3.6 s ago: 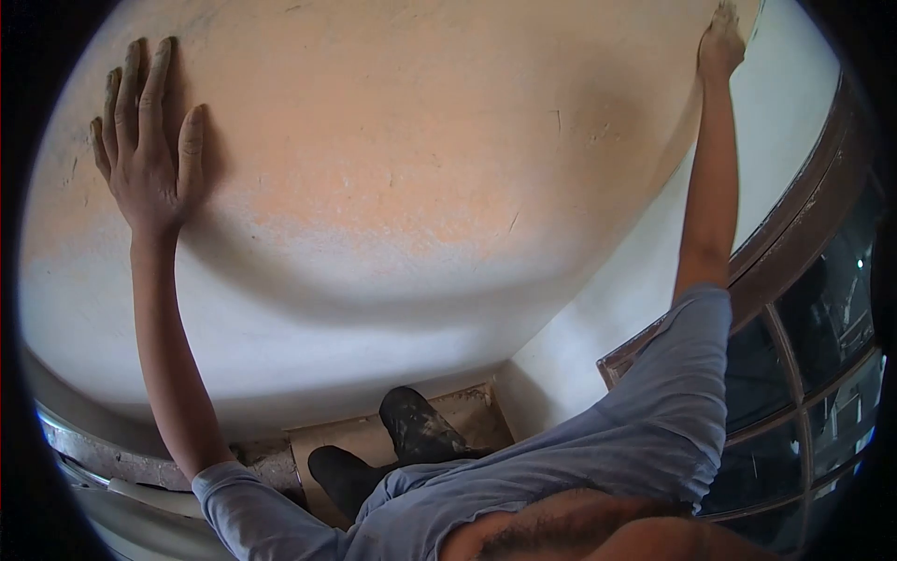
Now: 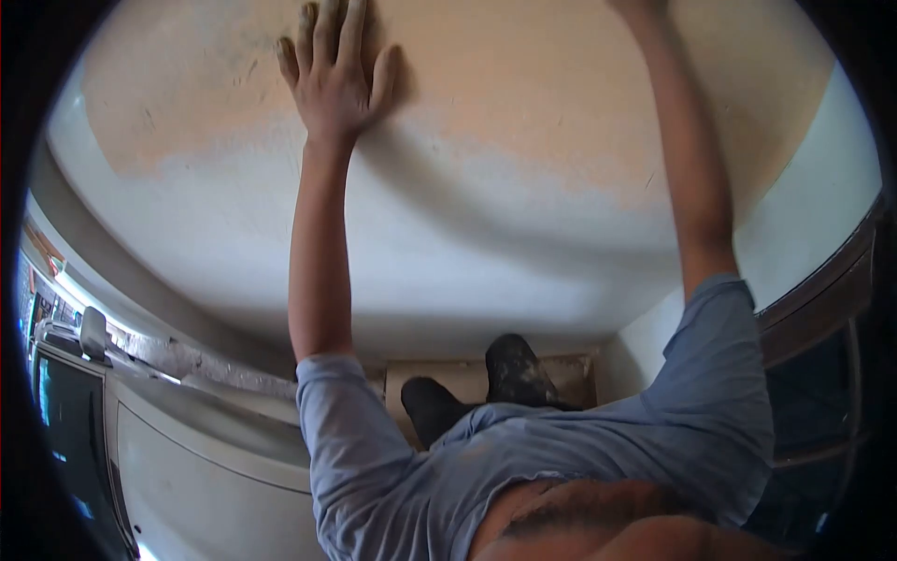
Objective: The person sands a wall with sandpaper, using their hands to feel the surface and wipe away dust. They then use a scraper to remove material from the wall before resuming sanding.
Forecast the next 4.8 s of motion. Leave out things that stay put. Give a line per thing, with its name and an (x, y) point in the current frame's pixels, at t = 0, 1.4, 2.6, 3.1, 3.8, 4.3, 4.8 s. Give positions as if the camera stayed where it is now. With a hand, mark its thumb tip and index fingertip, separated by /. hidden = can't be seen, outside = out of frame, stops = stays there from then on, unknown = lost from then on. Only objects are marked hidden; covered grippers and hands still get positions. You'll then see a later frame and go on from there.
small piece of sandpaper: hidden (519, 332) (594, 320) (584, 347) (583, 334) (560, 351) (516, 351)
left hand: (385, 43)/outside (680, 217)/(708, 202) unknown
right hand: outside (528, 328)/(519, 325) (598, 318)/(588, 326) (594, 345)/(583, 348) (591, 334)/(582, 337) (568, 345)/(561, 347) (526, 347)/(520, 351)

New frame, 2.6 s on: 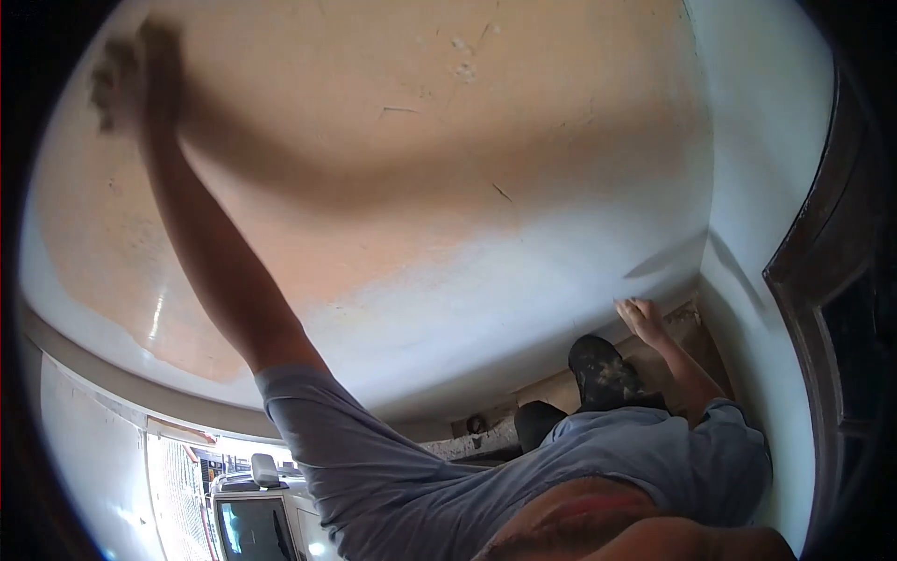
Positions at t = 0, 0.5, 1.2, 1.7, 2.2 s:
small piece of sandpaper: (622, 307) (622, 341) (618, 326) (607, 351) (551, 376)
left hand: (162, 25)/(110, 45) (676, 121)/(688, 86) (669, 178)/(668, 168) (396, 237)/(337, 192) (342, 398)/(368, 352)
right hand: (623, 304)/(621, 315) (629, 337)/(624, 340) (625, 323)/(621, 328) (609, 343)/(609, 345) (555, 370)/(557, 373)

